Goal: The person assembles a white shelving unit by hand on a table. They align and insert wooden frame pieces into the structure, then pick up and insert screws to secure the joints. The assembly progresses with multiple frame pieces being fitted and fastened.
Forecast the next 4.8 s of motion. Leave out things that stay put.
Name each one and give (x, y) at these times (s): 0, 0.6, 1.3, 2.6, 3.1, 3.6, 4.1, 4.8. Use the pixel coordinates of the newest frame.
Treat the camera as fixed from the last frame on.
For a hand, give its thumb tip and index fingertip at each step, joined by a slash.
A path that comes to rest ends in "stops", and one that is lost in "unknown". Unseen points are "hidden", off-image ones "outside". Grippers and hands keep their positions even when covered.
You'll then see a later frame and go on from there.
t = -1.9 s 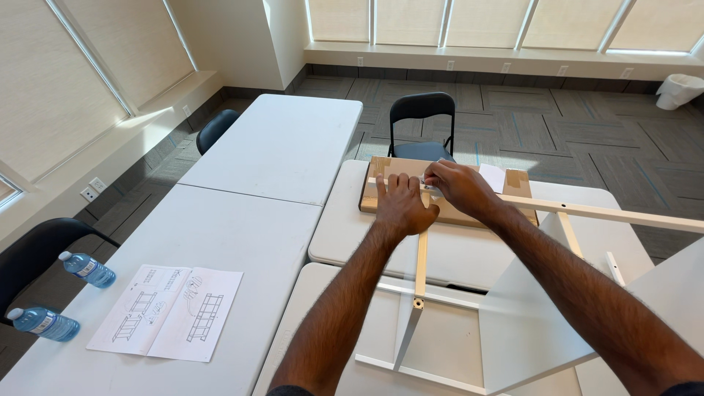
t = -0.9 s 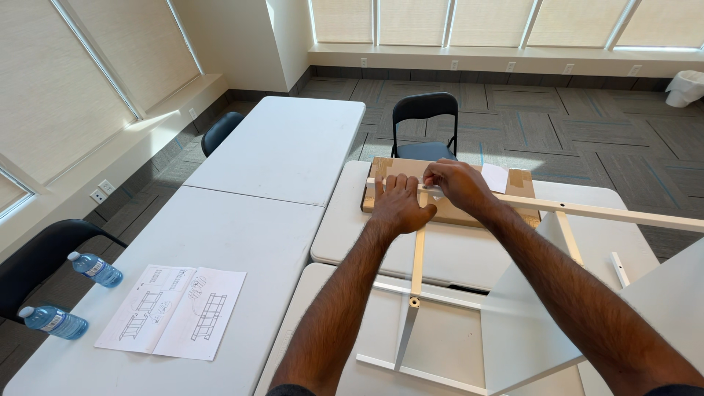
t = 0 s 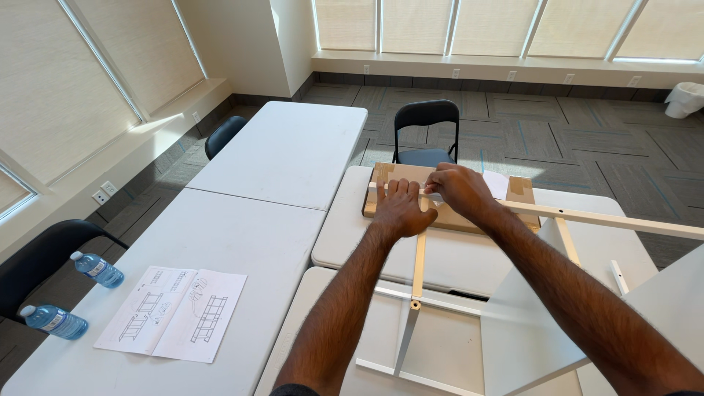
left hand: (434, 208)/(419, 193) (438, 206)/(419, 192) (436, 207)/(430, 175) (436, 212)/(437, 177) (455, 199)/(465, 183) (438, 199)/(447, 190) (463, 201)/(475, 183) (465, 181)/(444, 171)
right hand: (428, 187)/(429, 187) (441, 184)/(433, 188) (443, 172)/(447, 190) (518, 214)/(529, 206) (524, 221)/(526, 210) (527, 224)/(529, 210) stops

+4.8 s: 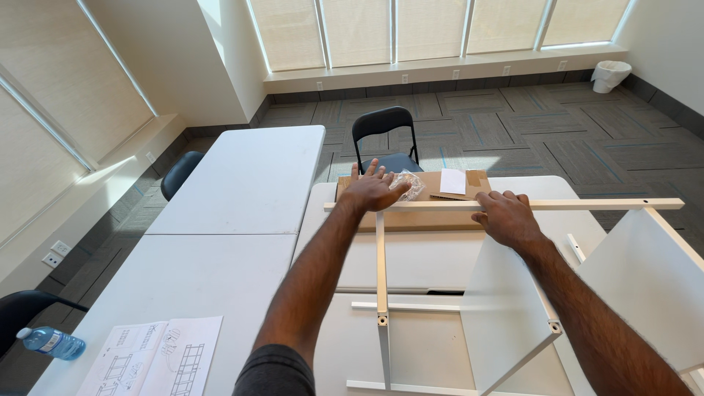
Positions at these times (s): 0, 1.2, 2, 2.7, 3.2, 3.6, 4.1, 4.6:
left hand: (412, 182)/(393, 176) (430, 182)/(414, 174) (419, 203)/(405, 185) (404, 172)/(398, 161) (380, 179)/(378, 176) (384, 206)/(374, 185) (436, 217)/(431, 192) (421, 170)/(405, 162)
right hand: (475, 216)/(477, 202) (470, 215)/(477, 203) (464, 207)/(476, 202) stops

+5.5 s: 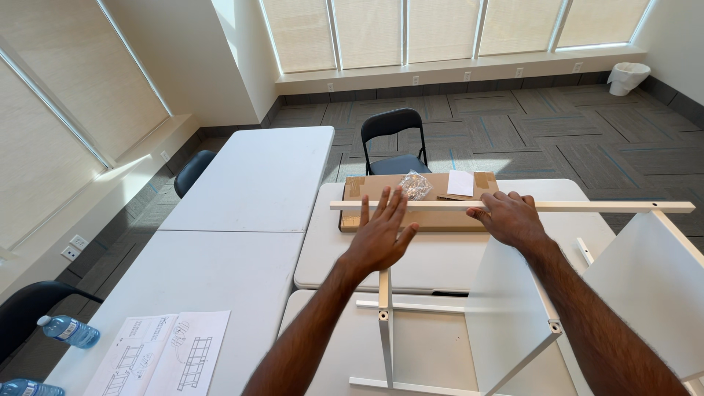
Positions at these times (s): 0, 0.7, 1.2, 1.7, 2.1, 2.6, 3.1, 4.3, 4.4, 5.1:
left hand: (420, 222)/(409, 197) (423, 169)/(409, 170) (388, 204)/(385, 180) (384, 207)/(387, 196) (384, 205)/(384, 194) (387, 209)/(385, 199) (388, 194)/(386, 191) (387, 199)/(385, 194) stops

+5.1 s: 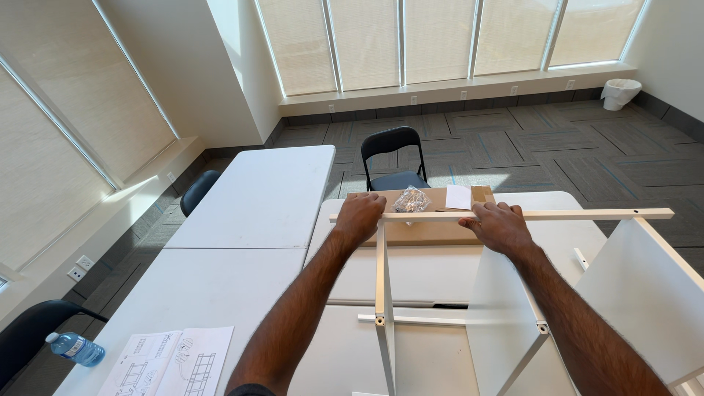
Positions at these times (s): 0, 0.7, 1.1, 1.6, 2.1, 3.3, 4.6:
long white rail with holes: (499, 216) (499, 216) (499, 216) (499, 216) (495, 214) outside outside
small metal hex key: hidden hidden hidden hidden hidden (620, 300) outside
left hand: (383, 215)/(383, 207) (386, 209)/(376, 208) (383, 213)/(382, 208) (378, 195)/(372, 202) (317, 207)/(329, 211) (609, 276)/(618, 303) outside
right hand: (460, 218)/(474, 216) (459, 218)/(474, 216) (459, 217)/(474, 217) (461, 218)/(474, 218) (468, 216)/(466, 210) outside outside

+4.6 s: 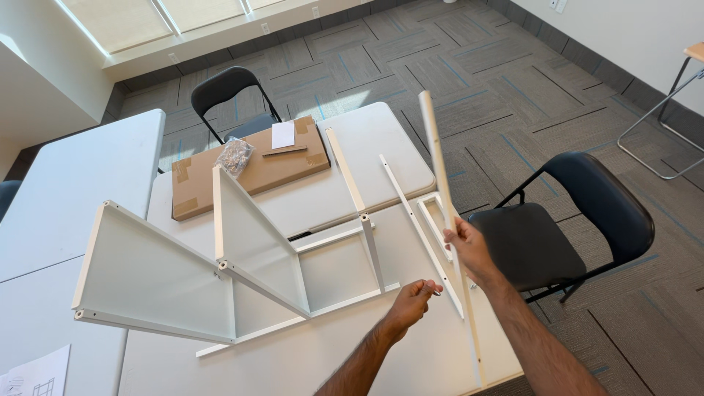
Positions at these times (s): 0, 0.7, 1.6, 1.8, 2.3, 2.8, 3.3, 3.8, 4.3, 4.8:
long white rail with holes: (453, 231) (521, 249) (484, 246) (495, 250) (479, 255) (438, 232) (440, 213) (437, 197) (440, 184) (440, 184)
small metal hex key: (437, 293) hidden hidden hidden hidden hidden hidden hidden (416, 181) (415, 180)
left hand: (433, 279)/(441, 293) (457, 259)/(468, 273) (446, 213)/(456, 221) (454, 213)/(463, 222) (471, 219)/(471, 236) (416, 162)/(403, 177) stops
right hand: (445, 231)/(444, 220) (516, 244)/(524, 243) (639, 340)/(644, 329) (631, 379)/(631, 361) (517, 353)/(512, 357) (468, 310)/(470, 319) (453, 301)/(456, 303) (448, 300)/(453, 296) (446, 304)/(451, 303) (440, 311)/(448, 304)

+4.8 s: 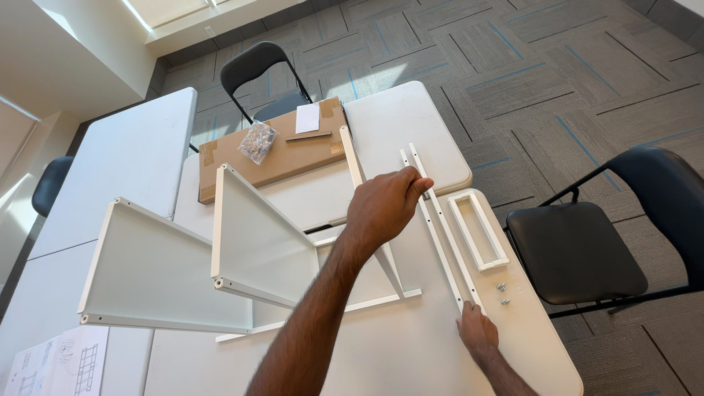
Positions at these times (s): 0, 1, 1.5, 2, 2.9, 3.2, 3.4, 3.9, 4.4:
long white rail with holes: (429, 222) (433, 218) (433, 218) (433, 216) (440, 233) stops
small silver screw: hidden hidden hidden hidden (431, 207) (435, 217) (477, 227) (528, 323) (512, 316)
small metal hex key: (425, 196) hidden hidden hidden hidden hidden hidden hidden (425, 341)
left hand: (427, 178)/(410, 196) (425, 178)/(408, 195) (424, 178)/(405, 196) (423, 179)/(406, 195) (423, 200)/(426, 204) (427, 218)/(431, 216) (451, 235)/(449, 229) (449, 337)/(450, 321) (436, 346)/(441, 336)
right hand: (457, 321)/(466, 315) (467, 321)/(475, 312) (468, 321)/(481, 309) (471, 320)/(479, 306) (441, 216)/(433, 202) (445, 218)/(444, 211) (485, 231)/(488, 224) (529, 329)/(532, 323) (513, 320)/(515, 318)

